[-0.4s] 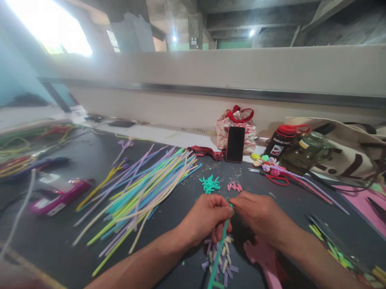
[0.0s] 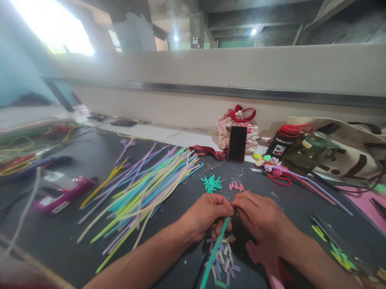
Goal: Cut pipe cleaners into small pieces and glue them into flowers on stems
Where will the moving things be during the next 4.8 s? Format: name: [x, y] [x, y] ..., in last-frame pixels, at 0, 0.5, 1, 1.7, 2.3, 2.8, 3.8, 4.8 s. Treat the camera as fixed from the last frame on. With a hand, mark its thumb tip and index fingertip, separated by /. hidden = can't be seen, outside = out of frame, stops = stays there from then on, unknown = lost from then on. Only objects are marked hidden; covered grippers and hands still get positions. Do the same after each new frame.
long teal pipe cleaner: [216, 248] [224, 244] [233, 244] [233, 250] [225, 250] [205, 243] [200, 243] [198, 248]
left hand: [236, 212]/[230, 217] [232, 198]/[232, 209] [232, 204]/[229, 204] [230, 209]/[229, 207] [230, 209]/[230, 211] [232, 204]/[230, 204] [229, 203]/[227, 206] [229, 211]/[230, 212]
right hand: [241, 208]/[233, 211] [240, 204]/[232, 205] [239, 205]/[233, 207] [236, 207]/[234, 214] [234, 207]/[236, 212] [238, 203]/[235, 208] [235, 201]/[231, 203] [234, 210]/[232, 211]

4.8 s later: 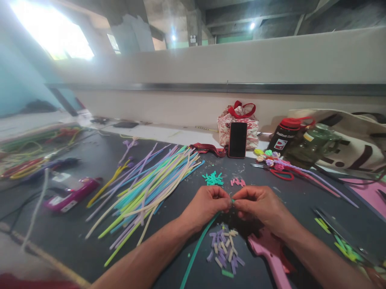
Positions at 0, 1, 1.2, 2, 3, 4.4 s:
long teal pipe cleaner: [200, 241] [205, 240] [204, 239] [210, 239] [196, 242] [194, 242]
left hand: [230, 205]/[231, 206] [232, 199]/[230, 202] [232, 197]/[227, 202] [233, 199]/[229, 201] [227, 209]/[226, 212] [230, 212]/[229, 213]
right hand: [235, 204]/[234, 205] [236, 195]/[235, 201] [239, 188]/[233, 195] [235, 197]/[236, 199] [238, 210]/[236, 215] [237, 210]/[239, 215]

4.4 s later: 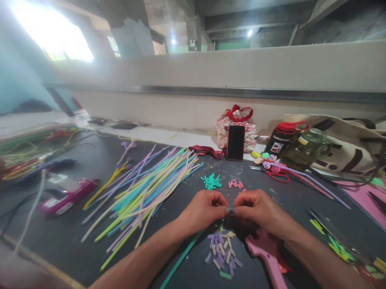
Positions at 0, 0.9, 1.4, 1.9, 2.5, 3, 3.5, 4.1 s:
long teal pipe cleaner: [192, 244] [191, 244] [193, 245] [208, 247] [205, 238] [203, 241] [218, 243] [216, 240]
left hand: [228, 213]/[227, 214] [227, 208]/[226, 210] [226, 208]/[227, 211] [231, 201]/[229, 204] [230, 203]/[228, 206] [231, 202]/[227, 209] [232, 196]/[230, 205] [231, 194]/[232, 200]
right hand: [235, 212]/[237, 217] [237, 205]/[232, 207] [237, 207]/[234, 213] [231, 197]/[232, 199] [234, 196]/[229, 194] [233, 201]/[229, 202] [234, 195]/[232, 200] [238, 192]/[231, 193]

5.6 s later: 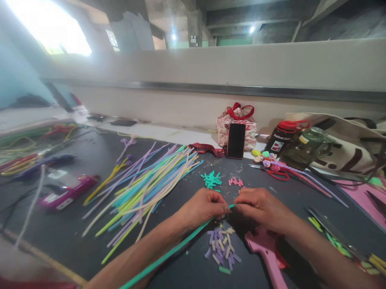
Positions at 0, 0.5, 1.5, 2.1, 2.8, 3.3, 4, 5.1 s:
long teal pipe cleaner: [181, 245] [187, 245] [190, 244] [184, 243] [186, 242] [181, 237] [192, 235] [186, 240]
left hand: [230, 211]/[227, 215] [230, 211]/[226, 213] [231, 208]/[227, 211] [230, 208]/[224, 210] [230, 209]/[225, 212] [230, 211]/[224, 213] [231, 208]/[225, 212] [230, 201]/[227, 202]
right hand: [238, 207]/[236, 215] [240, 203]/[237, 210] [242, 199]/[233, 202] [240, 199]/[238, 208] [240, 203]/[231, 201] [244, 205]/[247, 214] [250, 184]/[259, 201] [237, 193]/[240, 200]

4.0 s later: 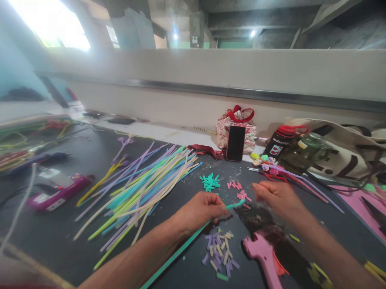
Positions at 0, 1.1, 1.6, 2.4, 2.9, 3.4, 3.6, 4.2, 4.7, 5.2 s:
long teal pipe cleaner: [190, 240] [184, 246] [189, 245] [177, 250] [188, 248] [188, 248] [182, 246] [178, 251] stops
left hand: [230, 213]/[224, 216] [230, 206]/[227, 206] [224, 207]/[223, 203] [225, 203]/[222, 203] [225, 207]/[223, 205] [228, 210]/[224, 208] [228, 215]/[223, 213] [229, 231]/[220, 228] [228, 215]/[225, 216] [227, 205]/[224, 206]
right hand: [250, 189]/[258, 206] [236, 198]/[239, 205] [230, 208]/[223, 208] [235, 203]/[237, 212] [235, 207]/[221, 204] [234, 209]/[229, 205] [232, 215]/[233, 221] [232, 219]/[223, 218] [234, 212]/[233, 220] [233, 202]/[226, 202]

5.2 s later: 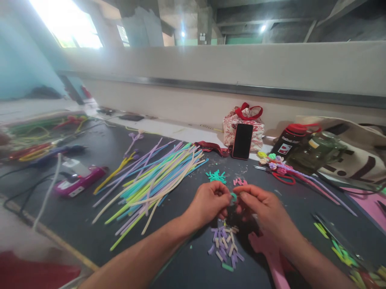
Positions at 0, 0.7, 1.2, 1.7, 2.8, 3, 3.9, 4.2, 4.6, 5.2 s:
long teal pipe cleaner: [188, 239] [191, 237] [197, 236] [198, 237] [216, 225] [220, 229] [203, 231] [206, 232] [210, 232] [208, 230]
left hand: [233, 200]/[230, 200] [238, 204]/[232, 206] [234, 208]/[230, 208] [237, 216]/[232, 215] [237, 208]/[232, 213] [242, 210]/[238, 215] [237, 203]/[230, 211] [237, 202]/[230, 212] [236, 202]/[232, 211] [234, 204]/[232, 209]
right hand: [239, 197]/[232, 197] [242, 201]/[237, 204] [249, 191]/[240, 190] [246, 209]/[243, 216] [242, 188]/[240, 198] [242, 190]/[240, 197] [239, 198]/[237, 201] [237, 201]/[235, 203] [237, 198]/[237, 207] [239, 200]/[236, 203]

